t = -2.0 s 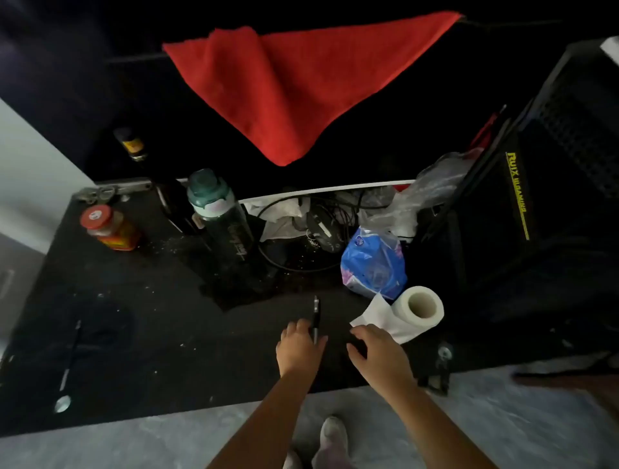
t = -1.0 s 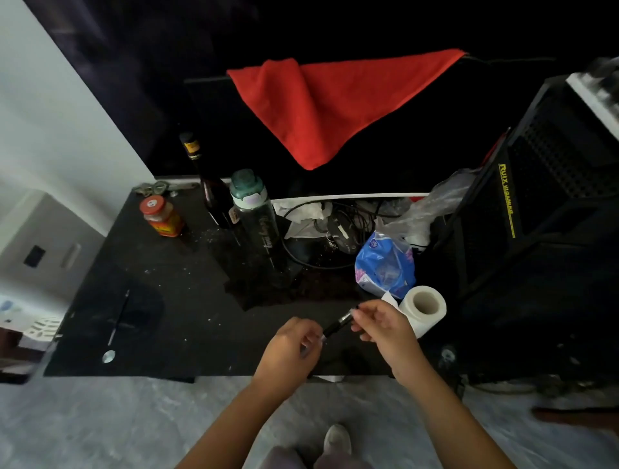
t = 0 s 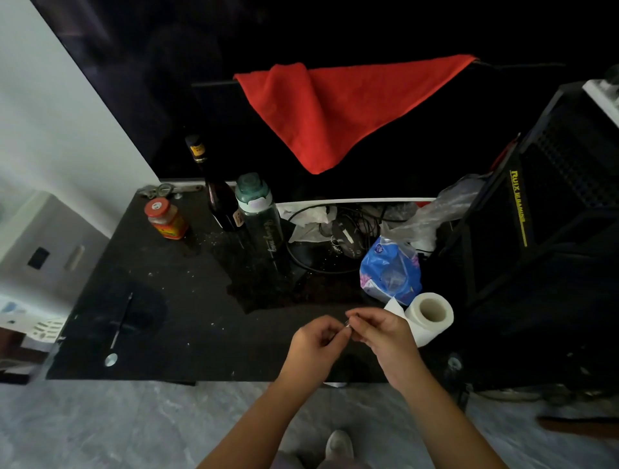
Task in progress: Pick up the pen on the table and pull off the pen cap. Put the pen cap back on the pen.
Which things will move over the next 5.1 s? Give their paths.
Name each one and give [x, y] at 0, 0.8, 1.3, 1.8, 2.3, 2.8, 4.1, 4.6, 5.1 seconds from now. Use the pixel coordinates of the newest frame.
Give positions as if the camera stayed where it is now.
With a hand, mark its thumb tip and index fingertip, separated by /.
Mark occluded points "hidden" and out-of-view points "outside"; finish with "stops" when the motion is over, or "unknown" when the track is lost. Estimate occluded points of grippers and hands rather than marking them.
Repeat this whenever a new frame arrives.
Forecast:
pen barrel with black grip: [336, 335] [300, 347] [310, 338] [326, 339] [327, 339] [326, 337] [313, 345] [285, 347] [266, 350]
silver pen tip cone: hidden [312, 331] [322, 321] [342, 321] [347, 317] [345, 318] [347, 312] hidden hidden
pale empty ink cartridge: hidden hidden hidden hidden hidden hidden [331, 325] [296, 320] [275, 324]
left hand: [348, 329]/[354, 334] [309, 345]/[314, 338] [316, 340]/[318, 337] [331, 341]/[332, 343] [331, 343]/[329, 344] [324, 336]/[331, 347] [315, 344]/[318, 351] [281, 348]/[292, 344] [264, 350]/[273, 348]
right hand: [349, 319]/[347, 312] [344, 336]/[348, 330] [329, 327]/[325, 326] [333, 322]/[336, 333] [340, 317]/[342, 324] [340, 319]/[336, 320] [347, 313]/[340, 309] [336, 356]/[334, 352] [324, 353]/[325, 352]

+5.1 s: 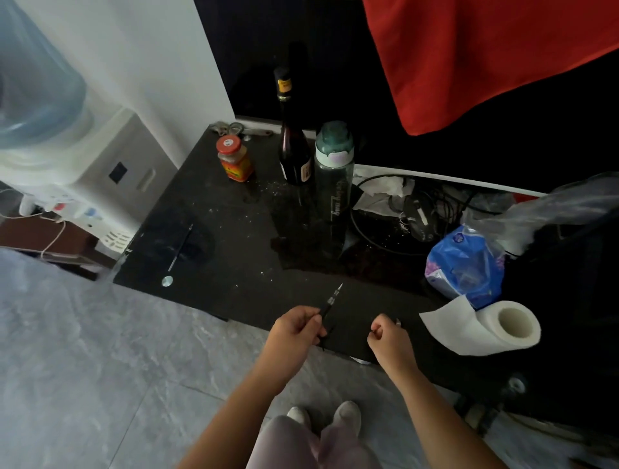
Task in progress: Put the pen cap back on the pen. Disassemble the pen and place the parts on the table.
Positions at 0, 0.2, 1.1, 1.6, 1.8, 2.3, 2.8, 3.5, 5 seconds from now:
pen barrel with black grip: [321, 315] [323, 315] [353, 322] [303, 322] [292, 321] [303, 319] [328, 316] [298, 342] [41, 247]
pale empty ink cartridge: [338, 291] [339, 291] [382, 309] [372, 318] [358, 316] [357, 314] stops
left hand: [319, 314]/[330, 315] [319, 313]/[330, 315] [351, 325]/[359, 325] [302, 326]/[309, 324] [293, 322]/[299, 320] [303, 322]/[310, 318] [328, 317]/[336, 317] [302, 331]/[308, 333] [51, 238]/[52, 235]
right hand: [370, 332]/[371, 331] [369, 336]/[371, 327] [409, 292]/[405, 289] [393, 293]/[389, 293] [373, 292]/[369, 300] [371, 290]/[374, 304] [390, 304]/[393, 301] [379, 352]/[385, 331] [135, 262]/[145, 251]

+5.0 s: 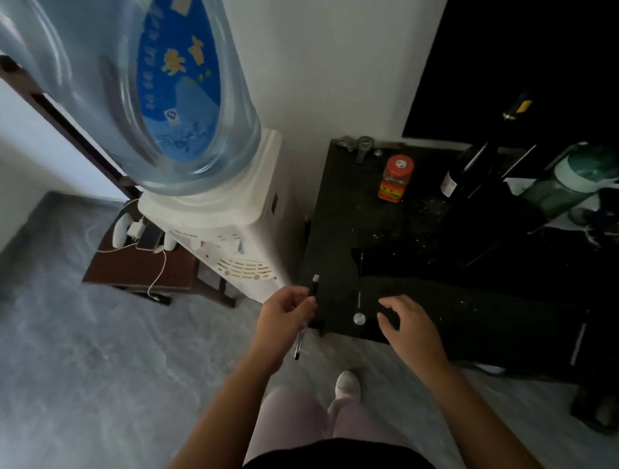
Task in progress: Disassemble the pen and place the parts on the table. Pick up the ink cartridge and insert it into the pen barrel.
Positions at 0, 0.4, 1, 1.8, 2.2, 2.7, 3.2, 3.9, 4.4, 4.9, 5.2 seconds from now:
pen barrel with black grip: [308, 309] [305, 255] [306, 244] [322, 237] [322, 231] [325, 223] [324, 234] [533, 459] outside outside outside
dark full ink cartridge: [360, 284] [360, 284] [361, 274] [382, 228] [379, 227] [343, 217] [354, 215] [598, 437] outside outside outside
left hand: [313, 298]/[316, 295] [312, 250]/[316, 249] [316, 243]/[317, 239] [324, 241]/[329, 238] [324, 237]/[326, 233] [325, 229]/[330, 224] [333, 228]/[342, 225] [553, 449]/[564, 457] outside outside outside
right hand: [378, 312]/[378, 297] [365, 285]/[369, 277] [360, 288]/[362, 292] [373, 226]/[369, 220] [370, 225]/[367, 219] [345, 216]/[346, 209] [355, 261]/[373, 251] outside outside outside outside

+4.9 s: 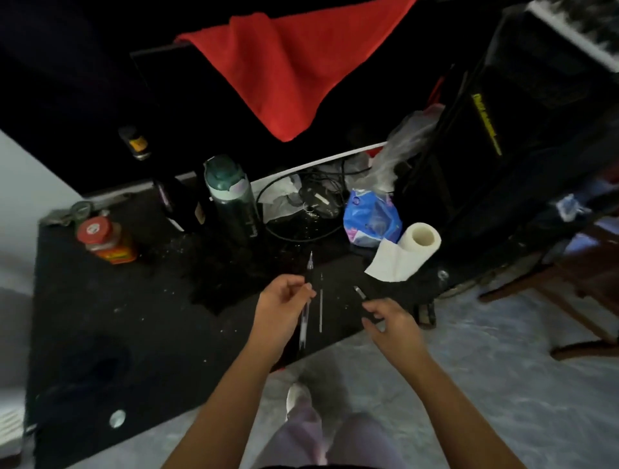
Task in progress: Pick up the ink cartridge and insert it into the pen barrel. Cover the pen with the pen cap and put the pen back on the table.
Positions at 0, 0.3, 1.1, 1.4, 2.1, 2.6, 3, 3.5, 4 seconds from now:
pen barrel with black grip: [306, 308] [314, 306] [329, 349] [335, 333] [349, 296] [353, 296] [352, 294] [349, 304] [354, 303]
silver pen tip cone: hidden hidden hidden [349, 280] [364, 260] [371, 276] [369, 269] [364, 280] [369, 280]
dark full ink cartridge: [310, 259] [307, 263] [308, 308] [325, 294] hidden hidden hidden hidden hidden
left hand: [308, 283]/[311, 281] [309, 288]/[314, 284] [320, 330]/[323, 326] [331, 319]/[337, 315] [347, 296]/[362, 287] [351, 293]/[353, 279] [352, 290]/[355, 278] [353, 299]/[353, 287] [356, 297]/[363, 288]
right hand: [366, 320]/[364, 306] [356, 313]/[351, 300] [344, 305]/[341, 302] [347, 282]/[347, 279] [361, 263]/[364, 260] [365, 274]/[374, 276] [366, 276]/[369, 273] [356, 281]/[365, 282] [362, 279]/[365, 277]

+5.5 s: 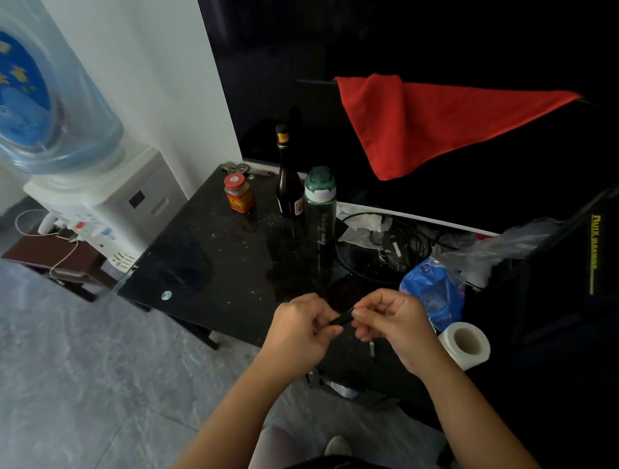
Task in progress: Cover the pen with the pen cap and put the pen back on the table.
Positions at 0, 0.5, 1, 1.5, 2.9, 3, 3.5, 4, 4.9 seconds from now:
pen barrel with black grip: [332, 323] [310, 323] [288, 342] [322, 340] [344, 313] [341, 313] [346, 315] [353, 316] [352, 348]
clear pen cap: [372, 349] [372, 349] [369, 341] [380, 326] [375, 297] [372, 297] [372, 299] [381, 291] [366, 317]
silver pen tip cone: [355, 311] [330, 304] [300, 322] [340, 314] hidden hidden hidden hidden hidden
left hand: [342, 324]/[337, 321] [316, 322]/[320, 321] [292, 343]/[296, 342] [332, 336]/[335, 337] [353, 315]/[358, 310] [350, 314]/[355, 310] [350, 317]/[351, 316] [354, 322]/[359, 313] [286, 329]/[295, 319]
right hand: [352, 311]/[353, 309] [384, 339]/[386, 328] [366, 348]/[371, 329] [374, 333]/[372, 318] [373, 289]/[382, 283] [370, 291]/[379, 286] [372, 297]/[375, 290] [371, 302]/[383, 280] [364, 327]/[367, 323]

